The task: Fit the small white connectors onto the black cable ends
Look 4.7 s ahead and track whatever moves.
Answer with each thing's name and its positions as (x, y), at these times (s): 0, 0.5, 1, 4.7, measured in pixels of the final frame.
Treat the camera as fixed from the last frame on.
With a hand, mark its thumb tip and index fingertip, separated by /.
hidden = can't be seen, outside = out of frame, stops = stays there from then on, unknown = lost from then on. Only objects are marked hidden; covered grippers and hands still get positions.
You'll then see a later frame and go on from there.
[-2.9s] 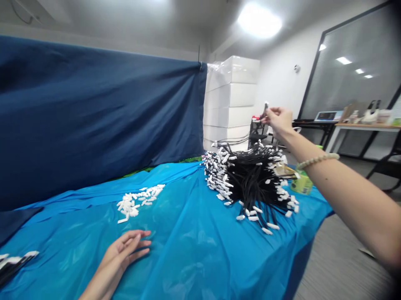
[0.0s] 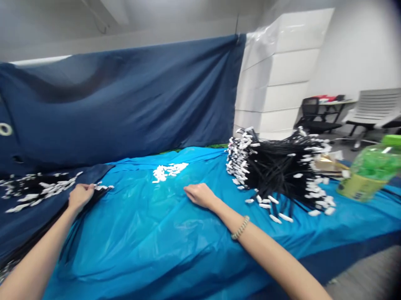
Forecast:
small bunch of black cables: hidden hidden (76, 207) (166, 228)
right hand: (187, 192)/(187, 192) (188, 196)/(187, 196) (186, 197)/(185, 197) (178, 164)/(179, 163)

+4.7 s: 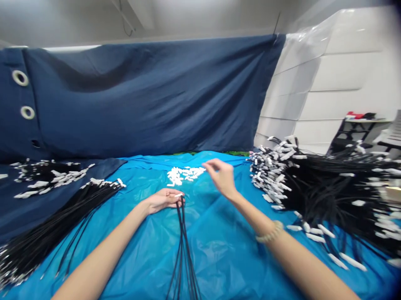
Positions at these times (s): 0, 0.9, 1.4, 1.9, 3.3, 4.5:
small bunch of black cables: (184, 246) (183, 245) (179, 245) (173, 249) (173, 252) (174, 256)
small white connector: hidden (190, 180) (191, 191) (188, 194) (182, 197) (182, 195)
right hand: (204, 167)/(204, 166) (189, 182)/(188, 180) (192, 186)/(194, 187) (190, 190)/(192, 191) (184, 195)/(186, 195) (183, 209)/(183, 208)

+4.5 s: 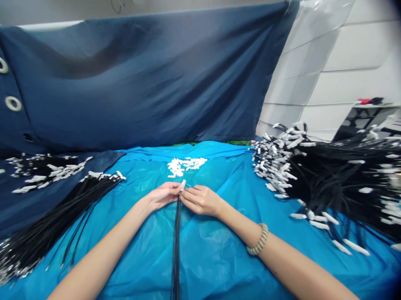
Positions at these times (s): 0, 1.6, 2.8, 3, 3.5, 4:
small bunch of black cables: (177, 244) (178, 237) (181, 231) (181, 231) (180, 233) (180, 229)
small white connector: (183, 185) (181, 180) (190, 179) (190, 179) (191, 183) (197, 182)
left hand: (185, 189)/(182, 191) (185, 187)/(184, 186) (190, 182)/(193, 182) (191, 182)/(192, 183) (192, 187)/(192, 187) (198, 187)/(197, 189)
right hand: (185, 199)/(185, 199) (221, 156)/(214, 155) (197, 181)/(194, 184) (197, 181)/(195, 184) (198, 185)/(195, 188) (201, 183)/(199, 186)

